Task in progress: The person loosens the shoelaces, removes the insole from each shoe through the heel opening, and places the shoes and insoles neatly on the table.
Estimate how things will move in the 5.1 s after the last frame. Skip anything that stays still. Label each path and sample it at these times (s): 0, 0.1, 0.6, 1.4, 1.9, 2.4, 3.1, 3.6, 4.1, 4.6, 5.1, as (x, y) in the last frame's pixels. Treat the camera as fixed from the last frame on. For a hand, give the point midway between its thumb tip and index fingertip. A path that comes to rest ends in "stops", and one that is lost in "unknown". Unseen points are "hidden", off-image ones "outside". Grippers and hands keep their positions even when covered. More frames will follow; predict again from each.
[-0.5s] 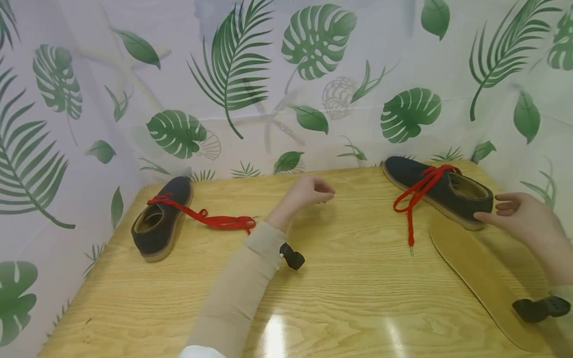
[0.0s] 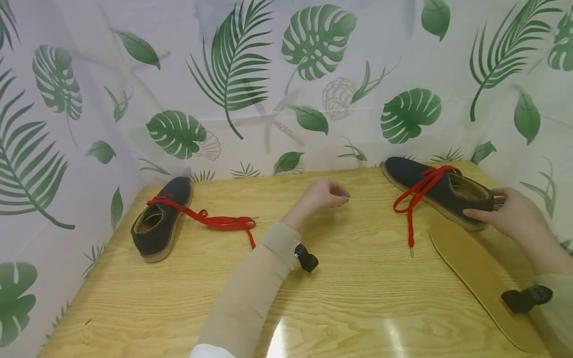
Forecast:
navy shoe with red laces: (439, 192) (439, 192) (439, 192) (438, 193) (436, 191) (426, 185) (393, 186) (374, 193) (355, 200) (345, 203) (338, 207)
red shoelace: (421, 190) (421, 190) (421, 190) (420, 190) (420, 190) (409, 183) (381, 188) (364, 196) (345, 203) (336, 206) (330, 210)
left hand: (352, 197) (355, 197) (365, 200) (369, 200) (365, 198) (361, 194) (335, 189) (318, 184) (306, 189) (300, 195) (294, 200)
right hand: (474, 199) (473, 198) (469, 199) (470, 198) (472, 195) (461, 187) (428, 187) (410, 192) (393, 196) (382, 198) (376, 200)

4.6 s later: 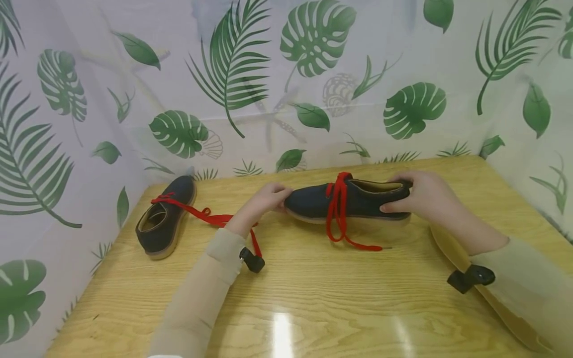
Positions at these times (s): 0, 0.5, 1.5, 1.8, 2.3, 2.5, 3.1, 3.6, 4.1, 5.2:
navy shoe with red laces: (346, 201) (340, 205) (321, 228) (315, 237) (312, 241) (312, 242) (311, 253) stops
red shoelace: (338, 204) (332, 208) (316, 231) (311, 239) (309, 246) (309, 248) (308, 259) stops
left hand: (302, 193) (295, 198) (275, 228) (270, 235) (270, 241) (271, 242) (269, 251) (278, 249) stops
right hand: (384, 195) (378, 198) (362, 217) (358, 222) (352, 226) (351, 231) (353, 244) (352, 247) (352, 244) (334, 219)

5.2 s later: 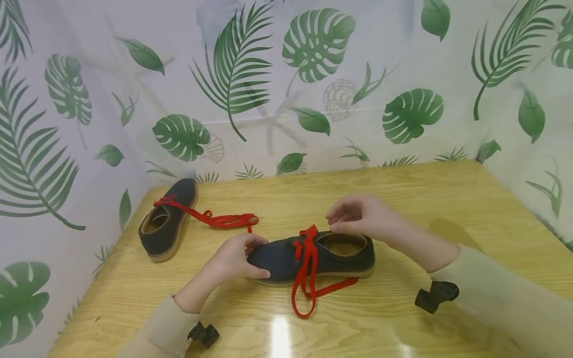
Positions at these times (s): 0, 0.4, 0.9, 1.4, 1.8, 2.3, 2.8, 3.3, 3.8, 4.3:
red shoelace: (308, 264) (308, 264) (309, 264) (312, 263) (314, 261) (315, 259) (321, 260) (323, 258) stops
right hand: (334, 221) (324, 238) (324, 245) (327, 242) (327, 237) (324, 230) (327, 229) (329, 236) (340, 224) (344, 247)

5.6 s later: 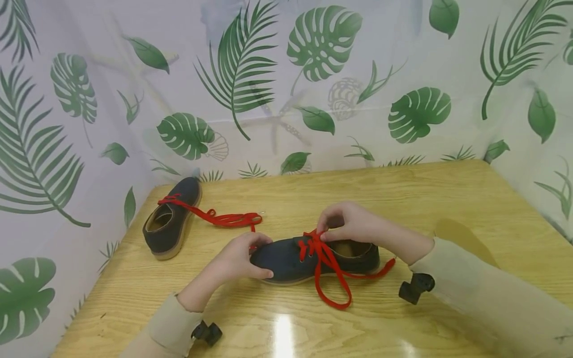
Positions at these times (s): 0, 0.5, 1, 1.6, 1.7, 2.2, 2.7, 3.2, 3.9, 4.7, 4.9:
right hand: (325, 233) (327, 227) (330, 224) (340, 206) (345, 200) (357, 195) (349, 207) (333, 220) (328, 230) (335, 220) (339, 213)

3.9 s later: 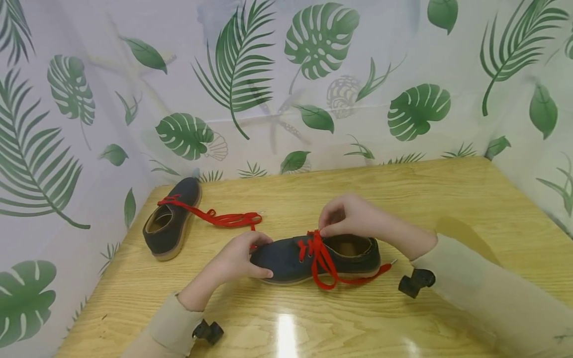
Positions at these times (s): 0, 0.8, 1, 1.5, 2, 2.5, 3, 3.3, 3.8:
right hand: (328, 229) (334, 219) (339, 212) (349, 204) (339, 208) (331, 217) (330, 227) (330, 230) (332, 221)

